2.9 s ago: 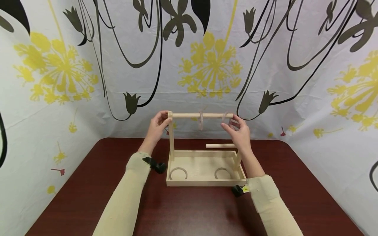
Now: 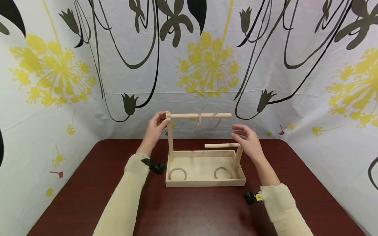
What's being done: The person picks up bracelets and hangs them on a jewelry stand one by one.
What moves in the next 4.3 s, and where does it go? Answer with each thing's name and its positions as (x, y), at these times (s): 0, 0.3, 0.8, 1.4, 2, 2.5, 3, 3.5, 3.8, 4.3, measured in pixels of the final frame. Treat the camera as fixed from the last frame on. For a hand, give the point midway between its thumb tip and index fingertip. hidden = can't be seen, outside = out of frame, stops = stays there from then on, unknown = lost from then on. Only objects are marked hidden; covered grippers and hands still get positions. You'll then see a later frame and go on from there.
left hand: (173, 116) (173, 116) (173, 116) (173, 116) (173, 117) (172, 124) (175, 140) (185, 153) (198, 158) (214, 165)
right hand: (235, 130) (238, 134) (240, 142) (242, 146) stops

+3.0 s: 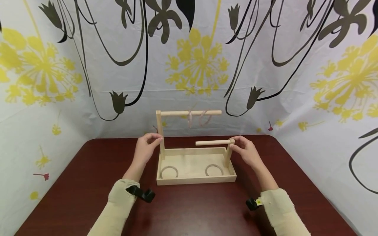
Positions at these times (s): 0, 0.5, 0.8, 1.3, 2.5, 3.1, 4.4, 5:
pale pink bracelet: (214, 171) (214, 171) (214, 171) (214, 171) (214, 171) (210, 170) (185, 153) (184, 145)
left hand: (166, 138) (176, 151) (189, 155) (205, 162) (215, 170) (211, 169) (185, 153) (182, 147)

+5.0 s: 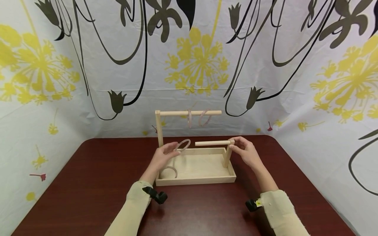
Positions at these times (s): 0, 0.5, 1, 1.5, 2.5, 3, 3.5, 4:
pale pink bracelet: (183, 146) (186, 143) (193, 144) (199, 144) (207, 146) (209, 147) (212, 148) (212, 148)
left hand: (182, 147) (184, 145) (191, 146) (197, 146) (204, 148) (210, 150) (208, 150) (201, 150)

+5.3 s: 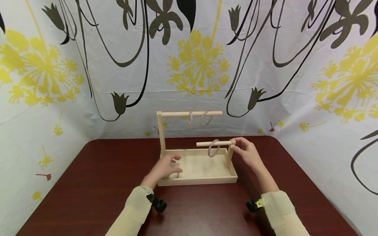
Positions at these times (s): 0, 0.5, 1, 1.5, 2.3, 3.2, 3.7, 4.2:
pale pink bracelet: (171, 174) (172, 174) (175, 172) (178, 169) (182, 159) (192, 148) (198, 147) (202, 147)
left hand: (185, 164) (182, 173) (183, 174) (185, 171) (188, 151) (196, 140) (201, 139) (206, 140)

